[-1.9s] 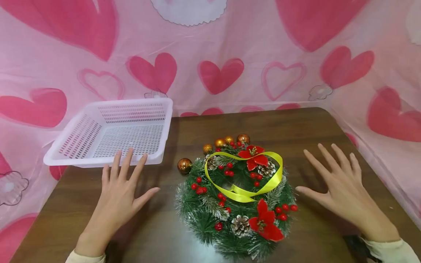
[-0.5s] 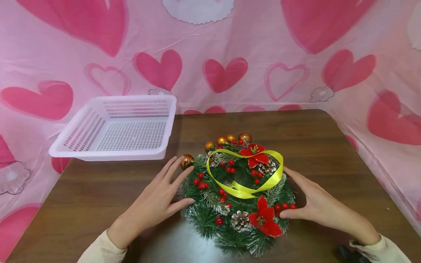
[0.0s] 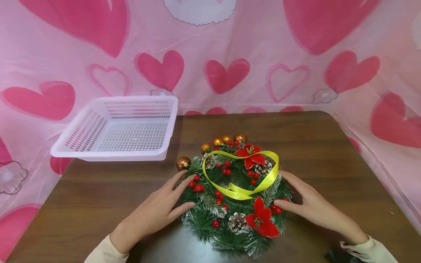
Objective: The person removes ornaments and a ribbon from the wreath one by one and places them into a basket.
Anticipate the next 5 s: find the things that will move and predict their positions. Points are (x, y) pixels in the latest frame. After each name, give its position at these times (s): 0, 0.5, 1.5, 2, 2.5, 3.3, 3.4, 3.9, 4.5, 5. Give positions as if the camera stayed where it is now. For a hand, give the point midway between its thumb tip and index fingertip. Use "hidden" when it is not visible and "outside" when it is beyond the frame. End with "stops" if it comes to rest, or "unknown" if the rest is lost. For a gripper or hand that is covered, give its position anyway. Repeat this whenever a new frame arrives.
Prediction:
large shiny copper ball ornament: (184, 164) (184, 164) (183, 167) (181, 170) (180, 165) (180, 159) (179, 159) (178, 157) (173, 153) (166, 147)
left hand: (194, 191) (185, 179) (182, 170) (184, 171) (183, 168) (181, 161) (181, 161) (180, 159) (173, 154) (166, 148)

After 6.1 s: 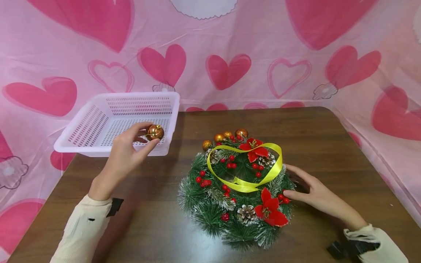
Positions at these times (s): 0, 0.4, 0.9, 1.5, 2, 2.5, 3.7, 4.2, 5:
large shiny copper ball ornament: (155, 132) (153, 131) (154, 132) (154, 133) (159, 132) (164, 123) stops
left hand: (153, 133) (151, 132) (152, 133) (151, 134) (151, 134) (151, 134) (192, 137) (205, 140) (207, 141)

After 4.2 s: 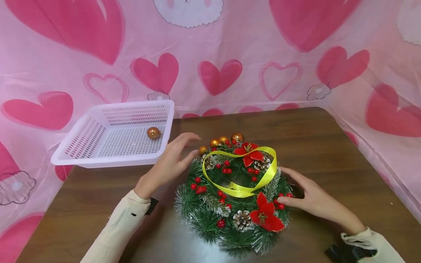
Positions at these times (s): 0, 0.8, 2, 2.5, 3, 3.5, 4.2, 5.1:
small glittery gold ball ornament: (203, 150) (203, 150) (202, 154) (202, 158) (196, 155) (195, 151) (193, 146) (185, 137)
green Christmas wreath with red flowers: (232, 197) (232, 196) (236, 195) (241, 195) stops
left hand: (199, 146) (201, 147) (199, 147) (201, 154) (198, 155) (198, 151) (196, 146) (186, 137)
right hand: (279, 184) (280, 182) (283, 180) (288, 177) stops

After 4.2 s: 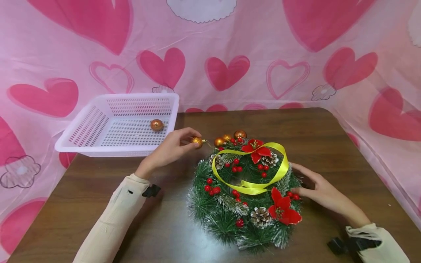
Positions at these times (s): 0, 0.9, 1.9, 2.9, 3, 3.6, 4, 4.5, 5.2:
small glittery gold ball ornament: (197, 142) (189, 132) (175, 122) (161, 120) (161, 120) (162, 123) (162, 135) hidden hidden
left hand: (200, 142) (191, 132) (176, 122) (161, 119) (160, 118) (161, 122) (162, 124) (161, 120) (179, 121)

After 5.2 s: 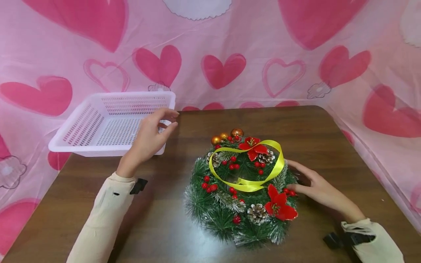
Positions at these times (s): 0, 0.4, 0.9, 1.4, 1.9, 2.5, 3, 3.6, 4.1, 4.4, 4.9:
small satin gold ball ornament: (216, 140) (216, 140) (216, 140) (216, 141) (215, 141) (215, 138) (212, 130) (210, 127) (205, 122) (200, 118) (186, 108)
left hand: (175, 119) (192, 119) (210, 131) (218, 141) (217, 142) (218, 138) (214, 131) (212, 127) (207, 121) (201, 116) (187, 107)

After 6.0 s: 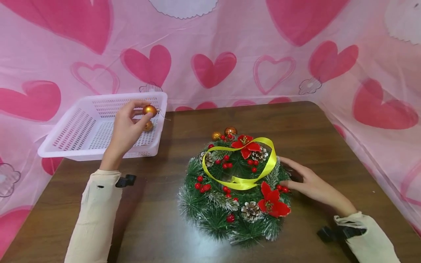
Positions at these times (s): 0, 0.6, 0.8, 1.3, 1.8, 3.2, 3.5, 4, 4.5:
small satin gold ball ornament: (150, 111) (141, 120) (142, 121) (145, 123) (150, 141) stops
left hand: (150, 109) (139, 117) (142, 118) (143, 120) (145, 122) (175, 126) (183, 129) (201, 125) (212, 130)

